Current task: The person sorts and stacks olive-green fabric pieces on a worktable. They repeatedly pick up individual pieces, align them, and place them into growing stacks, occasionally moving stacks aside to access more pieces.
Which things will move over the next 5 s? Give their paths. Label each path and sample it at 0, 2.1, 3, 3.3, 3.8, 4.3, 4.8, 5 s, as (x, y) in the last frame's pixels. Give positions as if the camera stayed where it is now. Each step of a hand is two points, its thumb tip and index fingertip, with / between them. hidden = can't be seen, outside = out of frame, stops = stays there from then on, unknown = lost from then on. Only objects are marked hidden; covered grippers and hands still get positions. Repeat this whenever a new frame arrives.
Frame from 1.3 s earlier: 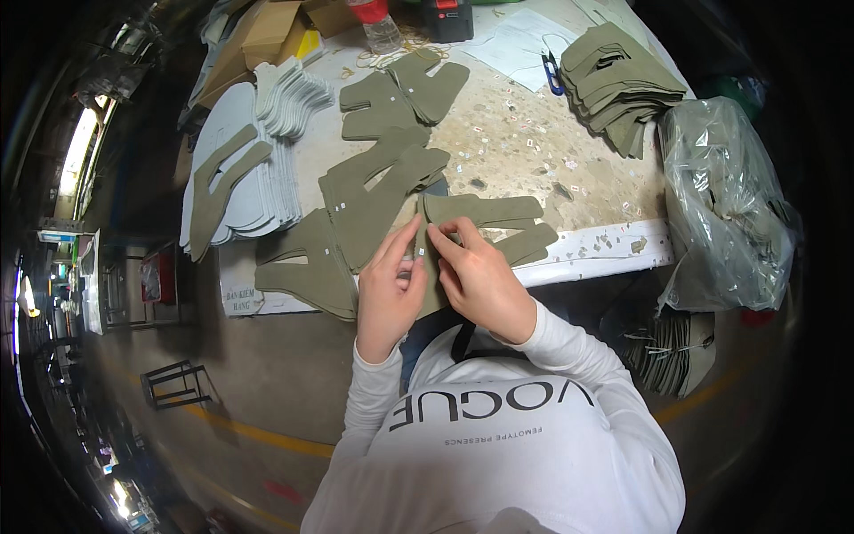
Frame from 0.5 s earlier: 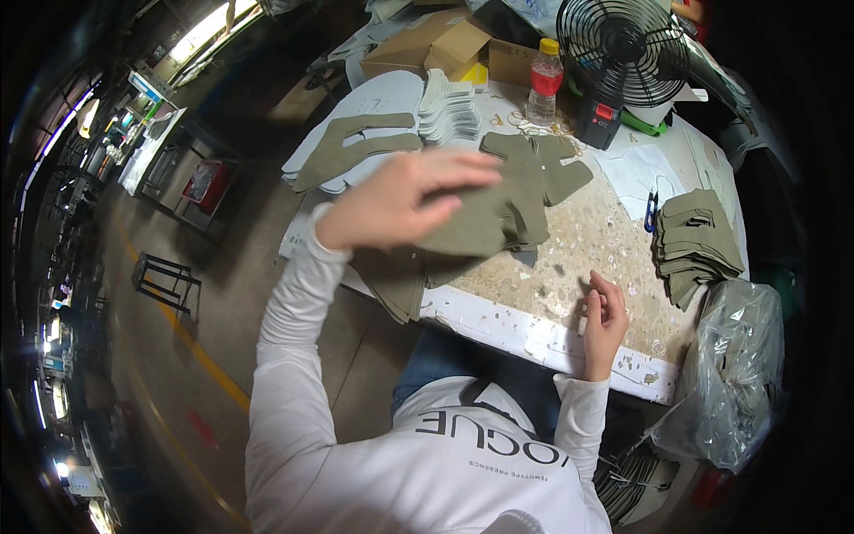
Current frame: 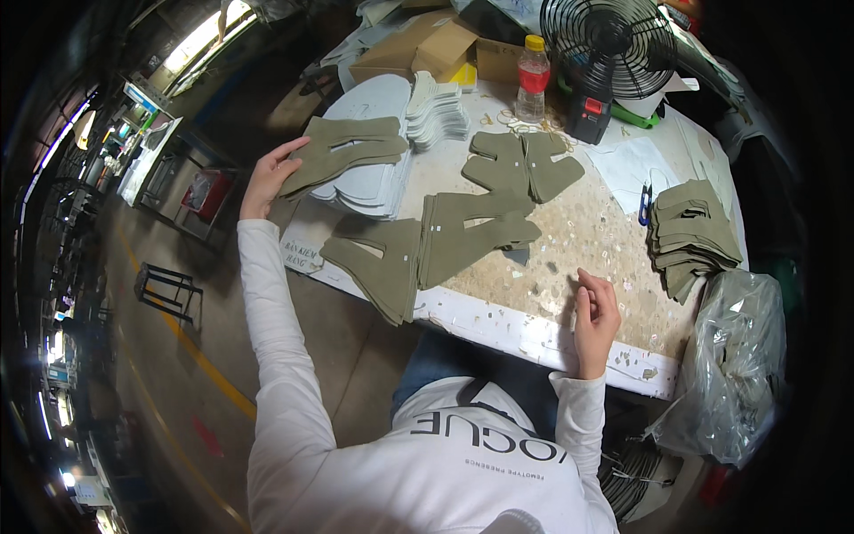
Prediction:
olive long-pronged fabric piece: (460, 234) (592, 309) (591, 310) (589, 307) (589, 308) (577, 317) stops
olive long-pronged fabric piece: (380, 263) (386, 257) (473, 231) (508, 299) (512, 302) (511, 306) stops
left hand: (301, 163)/(307, 140) (400, 290)/(405, 280) (498, 255)/(506, 242) (523, 360)/(537, 352) (518, 370)/(533, 362) (516, 373)/(530, 366) (515, 381)/(531, 367) (520, 376)/(538, 360)
right hand: (584, 289)/(580, 271) (584, 334)/(587, 309) (551, 356)/(565, 327) (553, 355)/(563, 332) (557, 353)/(561, 340) (551, 376)/(553, 360) (551, 372)/(565, 339) (542, 346)/(559, 309)

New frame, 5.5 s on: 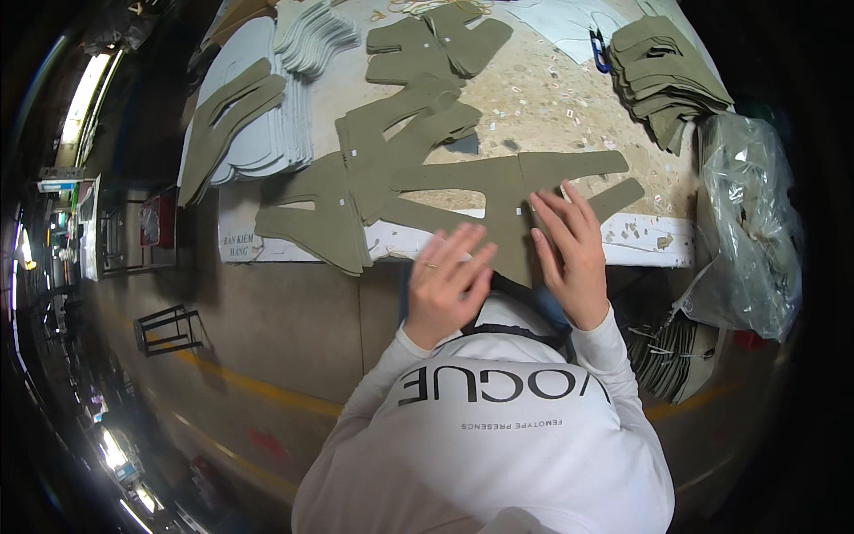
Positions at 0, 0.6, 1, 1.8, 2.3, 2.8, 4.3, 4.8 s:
olive short notched fabric piece: (403, 52) (403, 52) (403, 52) (403, 52) (406, 51) (399, 49) (488, 214) (486, 212)
olive short notched fabric piece: (468, 39) (468, 39) (468, 39) (466, 38) (464, 40) (462, 38) (547, 209) (547, 211)
left hand: (479, 268)/(484, 244) (418, 224)/(408, 212) (419, 212)/(407, 215) (382, 63)/(361, 60) (380, 63)/(365, 57) (359, 37)/(340, 25) (484, 260)/(474, 222) (469, 263)/(466, 234)
right hand: (536, 236)/(532, 200) (481, 269)/(461, 241) (479, 271)/(458, 240) (501, 20)/(506, 16) (496, 44)/(506, 28) (482, 24)/(474, 14) (569, 254)/(569, 221) (563, 268)/(566, 232)

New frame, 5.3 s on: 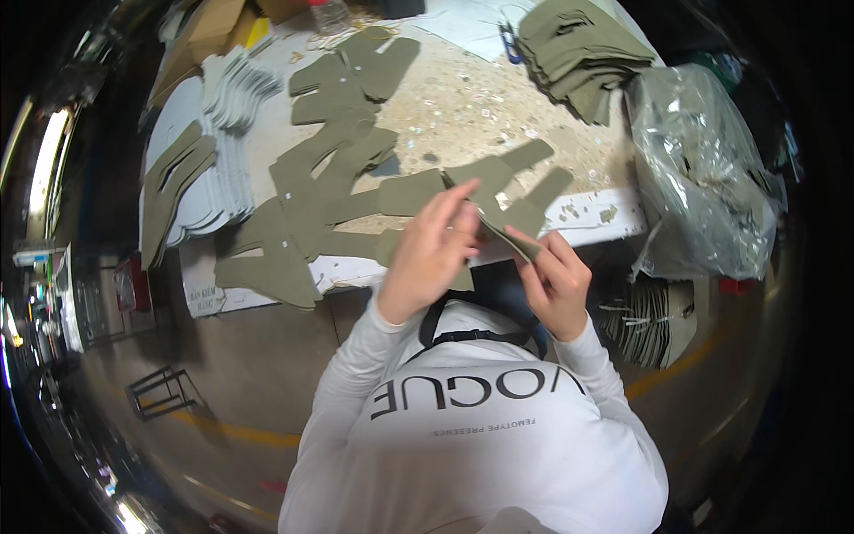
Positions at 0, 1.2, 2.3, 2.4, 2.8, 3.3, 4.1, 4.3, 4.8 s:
olive long-pronged fabric piece: (504, 194) (419, 253) (430, 248) (430, 248) (430, 248) (450, 234) (521, 219) (561, 134) hidden
olive long-pronged fabric piece: (367, 224) (485, 236) (504, 245) (476, 247) (482, 237) (598, 197) (507, 206) (543, 123) (578, 35)
olive short notched fabric piece: (414, 214) (503, 224) (543, 220) (527, 221) (514, 221) (604, 185) (500, 199) (530, 121) hidden
olive short notched fabric piece: (491, 220) (397, 244) (418, 240) (418, 240) (418, 240) (425, 240) (493, 200) (518, 125) hidden
left hand: (474, 217)/(476, 187) (384, 267)/(375, 220) (364, 260)/(361, 228) (365, 260)/(362, 228) (376, 262)/(373, 228) (405, 269)/(401, 224) (408, 246)/(403, 203) (403, 238)/(401, 206) (403, 241)/(404, 217)
right hand: (520, 264)/(509, 233) (519, 233)/(507, 187) (596, 242)/(569, 178) (567, 229)/(544, 177) (539, 229)/(523, 196) (628, 210)/(616, 157) (533, 211)/(507, 196) (585, 91)/(551, 82) (614, 28)/(596, 12)

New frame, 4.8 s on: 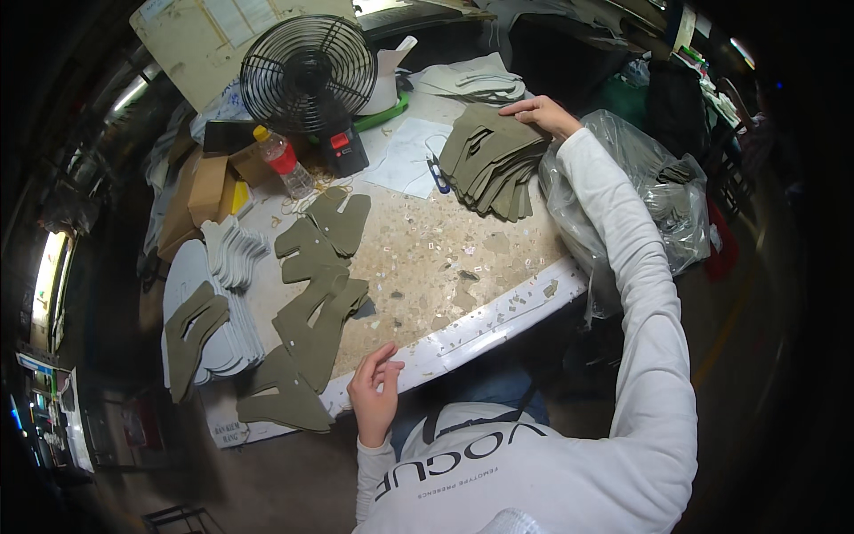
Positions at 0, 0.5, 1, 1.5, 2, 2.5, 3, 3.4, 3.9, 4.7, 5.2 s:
olive long-pronged fabric piece: (312, 327) (312, 327) (312, 327) (313, 324) (315, 327) (431, 304) (440, 302) (437, 305) (435, 304) (435, 301) (433, 312)
olive long-pronged fabric piece: (283, 394) (283, 394) (283, 394) (283, 394) (283, 394) (283, 394) (283, 394) (286, 389) (284, 390) (384, 349) (387, 351)
left hand: (391, 364)/(388, 345) (294, 374)/(285, 359) (322, 358)/(300, 359) (317, 353)/(297, 350) (316, 348)/(290, 330) (425, 348)/(401, 305) (293, 402)/(290, 396) (325, 425)/(310, 412) (301, 428)/(296, 420) (428, 387)/(436, 380) (433, 392)/(439, 385)
right hand: (516, 119)/(499, 112) (520, 117)/(503, 105) (450, 338)/(431, 332) (405, 399)/(391, 396) (389, 395)/(375, 393) (475, 259)/(445, 242) (505, 264)/(494, 248) (457, 298)/(441, 292) (467, 314)/(450, 308) (458, 360)/(447, 345) (460, 372)/(451, 364)

